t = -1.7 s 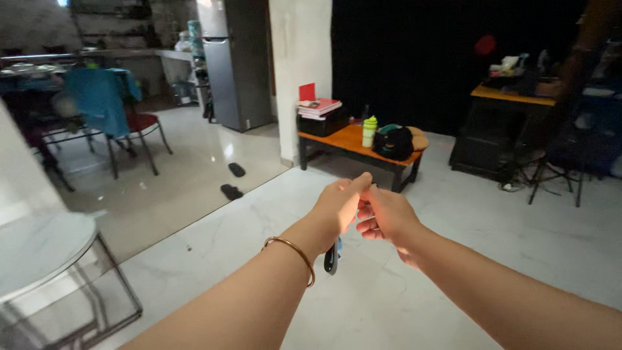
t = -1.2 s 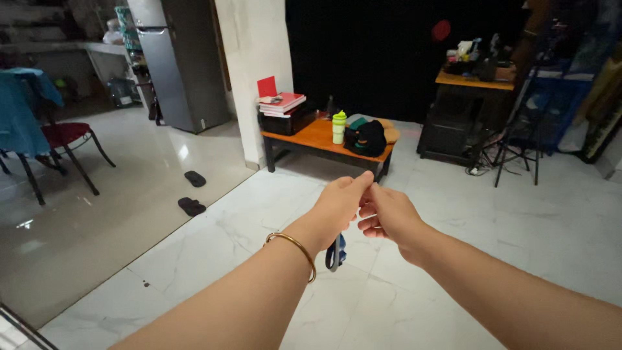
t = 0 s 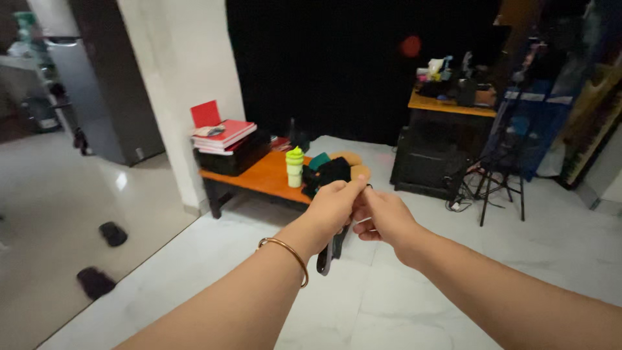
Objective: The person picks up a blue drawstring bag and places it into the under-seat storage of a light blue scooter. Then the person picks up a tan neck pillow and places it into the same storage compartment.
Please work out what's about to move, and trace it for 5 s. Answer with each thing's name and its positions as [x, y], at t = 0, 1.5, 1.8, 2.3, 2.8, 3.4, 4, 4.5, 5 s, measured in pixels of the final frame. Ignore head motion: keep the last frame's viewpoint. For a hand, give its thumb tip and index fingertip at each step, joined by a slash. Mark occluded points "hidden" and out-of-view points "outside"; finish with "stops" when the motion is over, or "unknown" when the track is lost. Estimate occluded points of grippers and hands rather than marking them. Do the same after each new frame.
bunch of keys with black fob: [330, 249] [342, 139] [333, 129] [324, 124] [328, 132] hidden hidden [328, 178] [323, 178]
left hand: [361, 177]/[362, 199] [355, 109]/[356, 118] [343, 106]/[346, 110] [326, 111]/[333, 109] [336, 117]/[339, 119] [334, 133]/[332, 138] [333, 150]/[329, 154] [329, 161]/[331, 169] [320, 162]/[327, 168]
right hand: [365, 187]/[354, 211] [355, 111]/[352, 124] [346, 106]/[341, 116] [342, 112]/[340, 118] [356, 121]/[355, 127] [363, 140]/[365, 148] [360, 163]/[367, 173] [357, 175]/[359, 184] [352, 156]/[359, 160]

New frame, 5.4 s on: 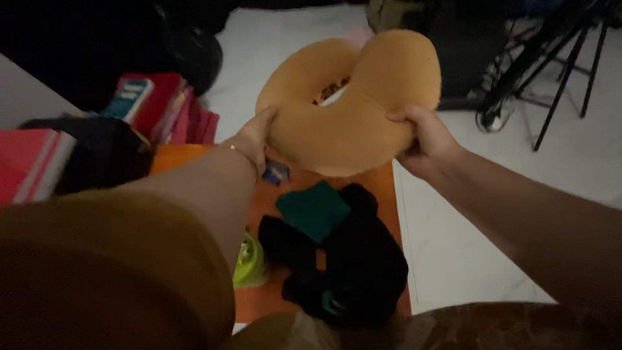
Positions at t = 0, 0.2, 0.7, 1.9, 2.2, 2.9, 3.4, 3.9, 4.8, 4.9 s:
tan neck pillow: [348, 112] [363, 104] [443, 96] outside hidden hidden hidden hidden hidden hidden
bunch of keys with black fob: [275, 171] [260, 175] [345, 159] outside hidden hidden hidden hidden hidden hidden
left hand: [273, 106]/[278, 120] [270, 90]/[271, 118] [399, 35]/[358, 88] unknown
right hand: [394, 113]/[393, 105] [448, 98]/[431, 86] outside unknown

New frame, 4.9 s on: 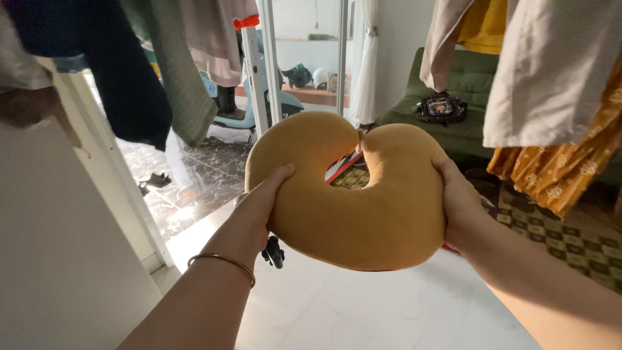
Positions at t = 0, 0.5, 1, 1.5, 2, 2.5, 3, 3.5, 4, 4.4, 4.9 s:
tan neck pillow: [348, 197] [334, 138] [338, 114] [326, 103] [294, 94] [273, 87] [256, 86] [215, 82] [193, 84] [183, 81] [174, 79]
bunch of keys with black fob: [273, 252] [280, 173] [307, 146] [300, 128] [271, 112] [257, 108] [246, 108] [203, 102] [179, 104] [170, 99] [161, 95]
left hand: [290, 168]/[288, 184] [292, 112]/[286, 131] [308, 97]/[299, 117] [302, 86]/[294, 104] [272, 78]/[267, 94] [254, 75]/[247, 94] [239, 77]/[230, 97] [196, 71]/[186, 90] [172, 75]/[161, 96] [163, 73]/[154, 92] [156, 71]/[149, 87]
right hand: [437, 159]/[420, 169] [392, 106]/[386, 117] [377, 84]/[370, 96] [357, 77]/[351, 88] [321, 74]/[317, 83] [294, 66]/[291, 74] [272, 66]/[269, 75] [232, 63]/[230, 72] [209, 65]/[210, 74] [198, 64]/[198, 73] [189, 63]/[191, 71]

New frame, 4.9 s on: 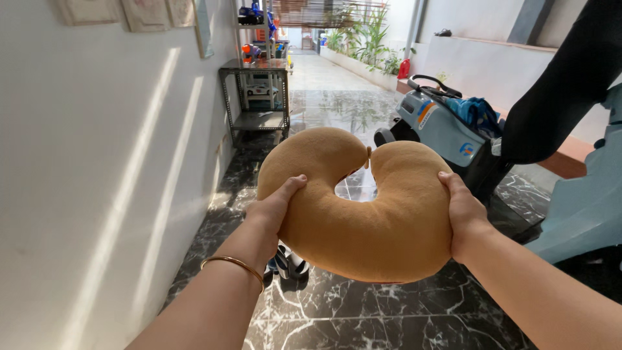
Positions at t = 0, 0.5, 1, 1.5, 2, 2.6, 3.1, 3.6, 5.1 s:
tan neck pillow: [356, 212] [352, 152] [375, 134] [403, 120] [412, 100] [435, 98] [454, 90] [472, 85] [487, 130]
bunch of keys with black fob: [279, 261] [291, 175] [323, 154] [358, 135] [374, 110] [401, 105] [424, 96] [440, 87] hidden
left hand: [304, 178]/[277, 204] [316, 119]/[297, 143] [348, 107]/[330, 129] [380, 96]/[364, 116] [394, 79]/[382, 94] [421, 79]/[407, 93] [441, 71]/[426, 85] [463, 67]/[450, 76] [481, 114]/[485, 115]
right hand: [443, 173]/[436, 189] [416, 129]/[418, 149] [428, 113]/[428, 131] [450, 101]/[446, 116] [452, 86]/[450, 100] [472, 89]/[472, 104] [490, 83]/[490, 97] [505, 84]/[505, 94] [492, 134]/[507, 143]

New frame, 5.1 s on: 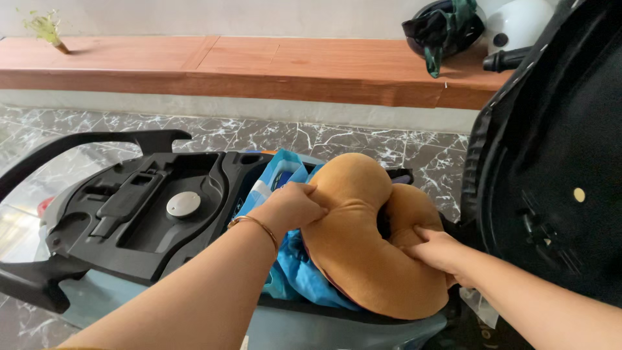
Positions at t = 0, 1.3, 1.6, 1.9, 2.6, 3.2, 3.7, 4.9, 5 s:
tan neck pillow: [374, 241] [378, 241] [379, 242] [377, 241] [382, 239] [378, 241] [387, 248] [381, 256] [382, 257]
bunch of keys with black fob: hidden [249, 183] [260, 203] [262, 198] [261, 197] [304, 180] [341, 171] hidden hidden
blue tote bag with white handles: [275, 185] [277, 191] [274, 201] [277, 204] [273, 207] [260, 196] stops
left hand: [327, 215]/[314, 188] [297, 229]/[258, 203] [300, 238]/[267, 229] [271, 228]/[266, 221] [279, 227]/[272, 227] [329, 243]/[312, 208] [369, 236]/[344, 196] unknown
right hand: [399, 249]/[417, 227] [338, 251]/[350, 194] [351, 270]/[352, 202] [345, 267]/[349, 197] [343, 269]/[340, 202] [340, 245]/[358, 191] [420, 234]/[434, 190] [404, 241]/[394, 204] [404, 237]/[395, 195]

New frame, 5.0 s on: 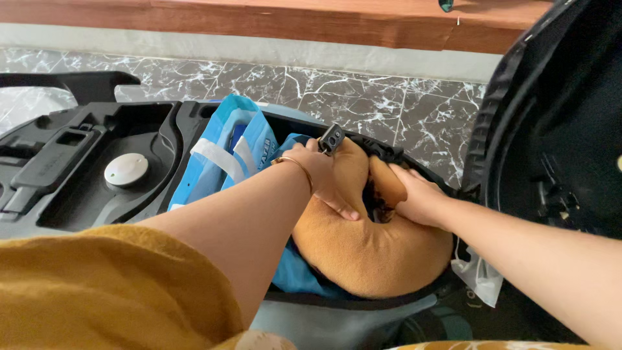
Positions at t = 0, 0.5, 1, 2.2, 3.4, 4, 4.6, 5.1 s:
tan neck pillow: [371, 228] [373, 228] [364, 262] [364, 230] [371, 220] [366, 239] outside outside
bunch of keys with black fob: hidden [334, 135] [320, 119] [323, 148] [332, 151] [326, 145] [315, 129] outside
white face mask: [481, 276] [481, 276] [469, 294] hidden [377, 205] stops
right hand: [397, 207]/[390, 158] [385, 225]/[404, 206] [462, 245]/[461, 234] [365, 204]/[360, 218] [386, 199]/[373, 160] [384, 231]/[409, 168] [406, 207]/[423, 194] outside

